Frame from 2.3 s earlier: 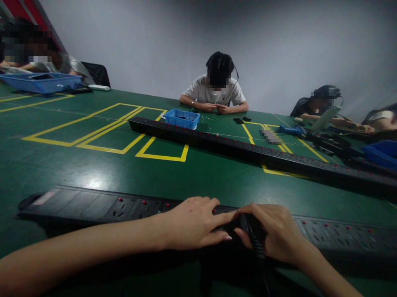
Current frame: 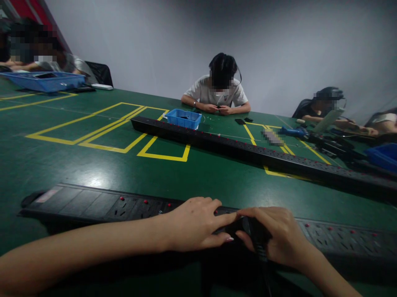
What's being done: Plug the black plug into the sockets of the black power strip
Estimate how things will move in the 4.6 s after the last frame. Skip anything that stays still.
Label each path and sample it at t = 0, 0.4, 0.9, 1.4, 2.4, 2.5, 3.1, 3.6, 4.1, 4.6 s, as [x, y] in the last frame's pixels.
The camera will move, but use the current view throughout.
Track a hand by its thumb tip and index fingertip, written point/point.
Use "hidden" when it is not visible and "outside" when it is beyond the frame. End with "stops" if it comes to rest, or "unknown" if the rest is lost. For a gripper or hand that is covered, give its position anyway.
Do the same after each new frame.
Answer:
left hand: [230, 239]/[238, 215] [230, 238]/[239, 215] [229, 237]/[239, 215] [229, 236]/[241, 215] [229, 238]/[242, 215] [229, 238]/[242, 214] [230, 238]/[240, 216] [230, 238]/[241, 216] [226, 233]/[242, 215] [223, 232]/[241, 215]

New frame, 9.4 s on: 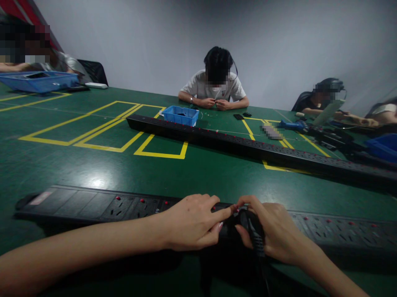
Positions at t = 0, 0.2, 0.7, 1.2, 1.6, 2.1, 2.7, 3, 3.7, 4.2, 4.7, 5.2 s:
black plug with cord: [249, 221] [249, 221] [250, 222] [250, 222] [250, 222] [250, 222] [273, 199] [233, 219] [216, 225] [235, 236] [246, 228] [247, 226]
left hand: [222, 227]/[232, 213] [222, 227]/[232, 212] [222, 227]/[236, 209] [223, 226]/[238, 208] [222, 226]/[238, 208] [223, 226]/[239, 207] [224, 228]/[236, 199] [210, 245]/[215, 195] [205, 236]/[218, 201] [208, 236]/[226, 203] [225, 234]/[239, 201] [236, 246]/[239, 200]
right hand: [242, 223]/[239, 206] [243, 223]/[239, 207] [242, 224]/[239, 209] [242, 223]/[239, 209] [243, 224]/[239, 209] [242, 223]/[239, 212] [270, 197]/[273, 190] [226, 215]/[229, 210] [218, 222]/[218, 211] [234, 255]/[227, 242] [239, 229]/[240, 218] [239, 224]/[238, 219]

